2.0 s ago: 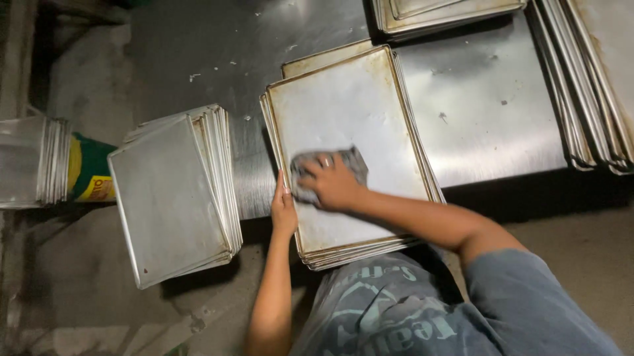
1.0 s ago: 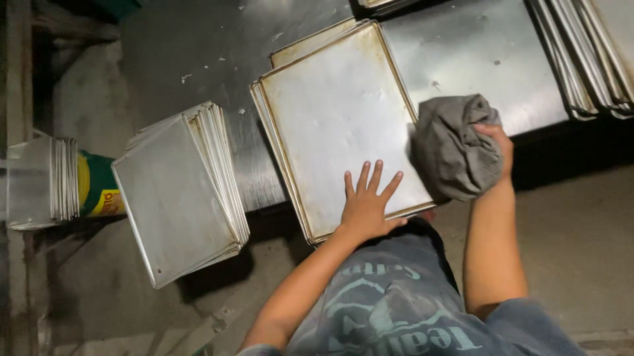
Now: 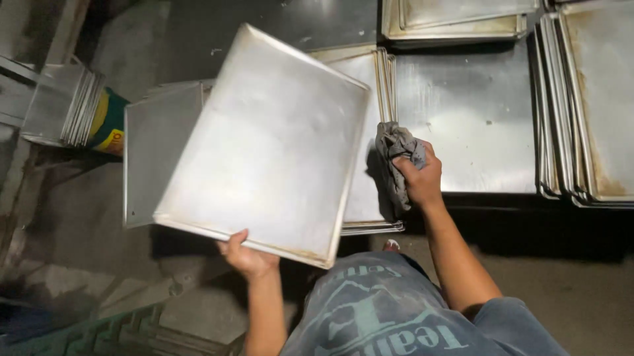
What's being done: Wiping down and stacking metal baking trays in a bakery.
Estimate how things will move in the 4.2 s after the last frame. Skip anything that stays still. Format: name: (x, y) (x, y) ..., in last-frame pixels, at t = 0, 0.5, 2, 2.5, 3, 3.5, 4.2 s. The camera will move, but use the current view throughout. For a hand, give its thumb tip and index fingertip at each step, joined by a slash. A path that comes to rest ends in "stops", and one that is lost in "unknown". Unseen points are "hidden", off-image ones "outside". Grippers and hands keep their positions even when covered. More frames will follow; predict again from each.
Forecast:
gray cleaning cloth: (398, 163) (353, 127) (333, 78) (318, 208) (392, 108) (358, 244) (342, 184)
metal baking tray: (269, 150) (326, 151) (323, 148) (320, 148) (318, 147) (306, 159) (150, 181)
left hand: (244, 232)/(224, 207) (284, 226)/(299, 233) (282, 229)/(298, 231) (282, 227)/(299, 230) (277, 225)/(292, 224) (278, 227)/(288, 221) (133, 239)/(146, 224)
right hand: (400, 156)/(404, 141) (331, 152)/(324, 128) (314, 102)/(310, 80) (318, 223)/(297, 207) (370, 118)/(371, 111) (354, 252)/(346, 229) (324, 191)/(324, 171)

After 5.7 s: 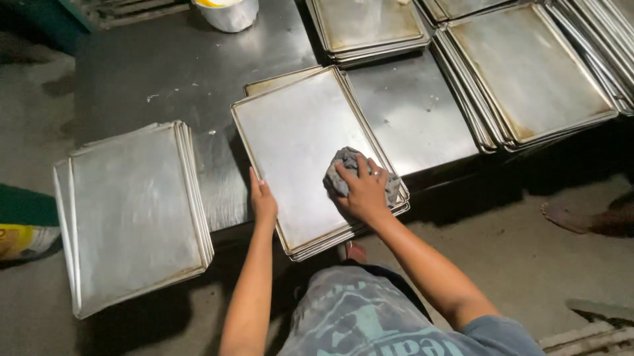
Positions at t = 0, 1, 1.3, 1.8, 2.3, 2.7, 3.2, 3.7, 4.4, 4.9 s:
gray cleaning cloth: (359, 178) (314, 215) (267, 124) (321, 203) (308, 79) (355, 195) (344, 68) (409, 190) (309, 187) (293, 97)
metal baking tray: (311, 160) (307, 144) (306, 143) (310, 142) (309, 145) (309, 142) (310, 142) (309, 143) (310, 148) (314, 150)
right hand: (334, 199)/(336, 166) (313, 238)/(290, 222) (256, 146)/(247, 131) (323, 223)/(302, 206) (291, 97)/(287, 82) (355, 221)/(337, 200) (331, 84)/(325, 76) (392, 203)/(382, 190) (306, 211)/(288, 192) (283, 116)/(277, 101)

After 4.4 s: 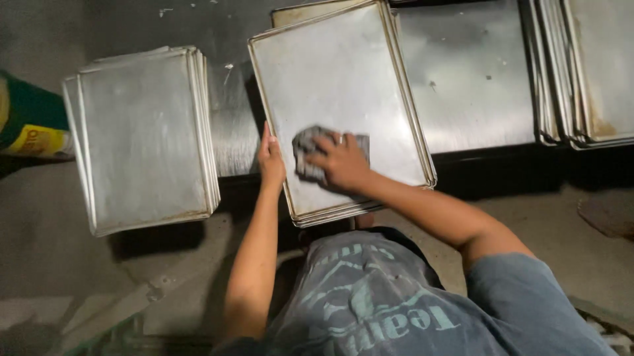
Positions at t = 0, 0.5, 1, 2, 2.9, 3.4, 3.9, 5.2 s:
gray cleaning cloth: (329, 155) (327, 39) (370, 143) (448, 140) (360, 78) (363, 86) (318, 127) (357, 133)
metal baking tray: (337, 111) (335, 121) (329, 121) (342, 139) (332, 132) (350, 120) (351, 113) (347, 114)
left hand: (272, 137)/(266, 123) (273, 142)/(268, 129) (267, 140)/(264, 132) (320, 229)/(343, 208) (315, 215)/(320, 212) (288, 145)/(272, 128) (283, 147)/(279, 126) (281, 145)/(275, 125)
right hand: (321, 180)/(305, 157) (313, 62)/(308, 41) (358, 160)/(348, 139) (448, 134)/(448, 128) (354, 100)/(346, 75) (341, 115)/(337, 88) (308, 149)/(291, 128) (348, 155)/(336, 130)

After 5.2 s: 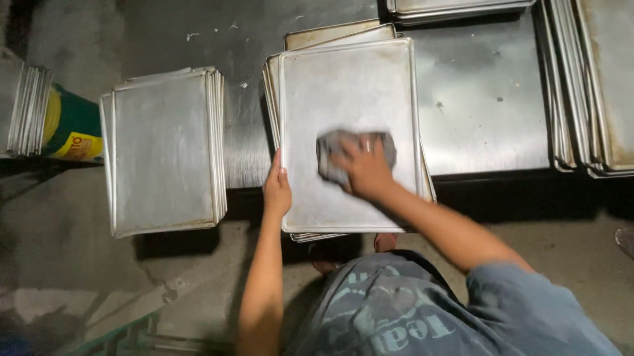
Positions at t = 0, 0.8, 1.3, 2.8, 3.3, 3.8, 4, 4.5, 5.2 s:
gray cleaning cloth: (355, 158) (430, 84) (371, 229) (385, 57) (418, 130) (417, 138) (422, 137) (425, 142) (342, 193)
metal baking tray: (349, 138) (346, 132) (349, 136) (342, 148) (328, 154) (166, 148) (132, 171) (165, 164) (163, 148)
dented metal baking tray: (367, 36) (367, 36) (367, 36) (367, 36) (367, 36) (367, 36) (367, 36) (367, 36) (353, 120)
left hand: (283, 167)/(278, 148) (283, 165)/(278, 147) (288, 158)/(281, 139) (274, 179)/(267, 163) (271, 184)/(269, 186) (129, 215)/(117, 200) (91, 224)/(84, 199) (119, 199)/(116, 192) (290, 161)/(284, 142)
right hand: (346, 179)/(334, 155) (407, 95)/(408, 89) (351, 235)/(349, 221) (364, 78)/(361, 59) (406, 138)/(415, 116) (394, 147)/(404, 130) (401, 148)/(410, 133) (399, 150)/(409, 134) (337, 217)/(318, 195)

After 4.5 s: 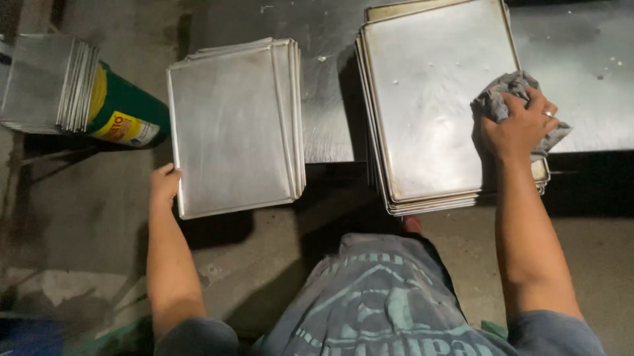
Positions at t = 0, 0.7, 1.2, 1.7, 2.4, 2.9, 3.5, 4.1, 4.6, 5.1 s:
gray cleaning cloth: (519, 112) (428, 162) (410, 73) (388, 43) (426, 105) (450, 125) (481, 27) (461, 182) (406, 102) (442, 20)
metal baking tray: (230, 133) (242, 109) stops
dented metal baking tray: (446, 101) (438, 89) (432, 91) (432, 98) (428, 92) (429, 91) (423, 91) (432, 94) (427, 101) (410, 104)
left hand: (180, 168)/(175, 161) (369, 130)/(363, 110) (365, 133)/(360, 116) (364, 136)/(357, 122) (361, 134)/(354, 119) (357, 132)/(352, 116) (354, 131)/(348, 116) (363, 125)/(358, 108) (357, 135)/(352, 121) (339, 140)/(333, 126)
right hand: (486, 121)/(501, 104) (421, 188)/(404, 164) (391, 101)/(388, 79) (376, 69)/(368, 49) (422, 130)/(406, 111) (440, 151)/(431, 126) (461, 29)/(467, 23) (439, 191)/(435, 180) (389, 122)/(384, 104) (418, 38)/(421, 14)

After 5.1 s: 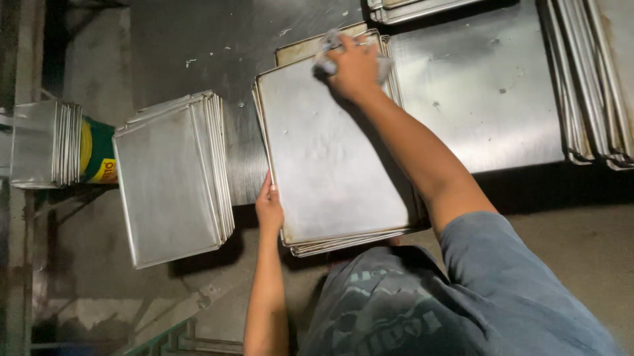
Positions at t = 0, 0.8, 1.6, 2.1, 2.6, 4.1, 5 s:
gray cleaning cloth: (351, 57) (426, 159) (420, 174) (411, 155) (365, 143) (289, 72) (325, 68)
dented metal baking tray: (335, 144) (335, 145) (245, 149) (319, 150) (336, 143) (344, 140) (343, 139)
left hand: (274, 186)/(269, 172) (333, 241)/(351, 210) (222, 239)/(215, 218) (295, 230)/(300, 226) (272, 183)/(269, 169) (278, 190)/(278, 179) (279, 188)/(279, 179)
right hand: (331, 79)/(327, 56) (419, 162)/(428, 142) (413, 175)/(420, 157) (411, 154)/(423, 137) (343, 164)/(338, 132) (266, 88)/(262, 70) (307, 94)/(300, 68)

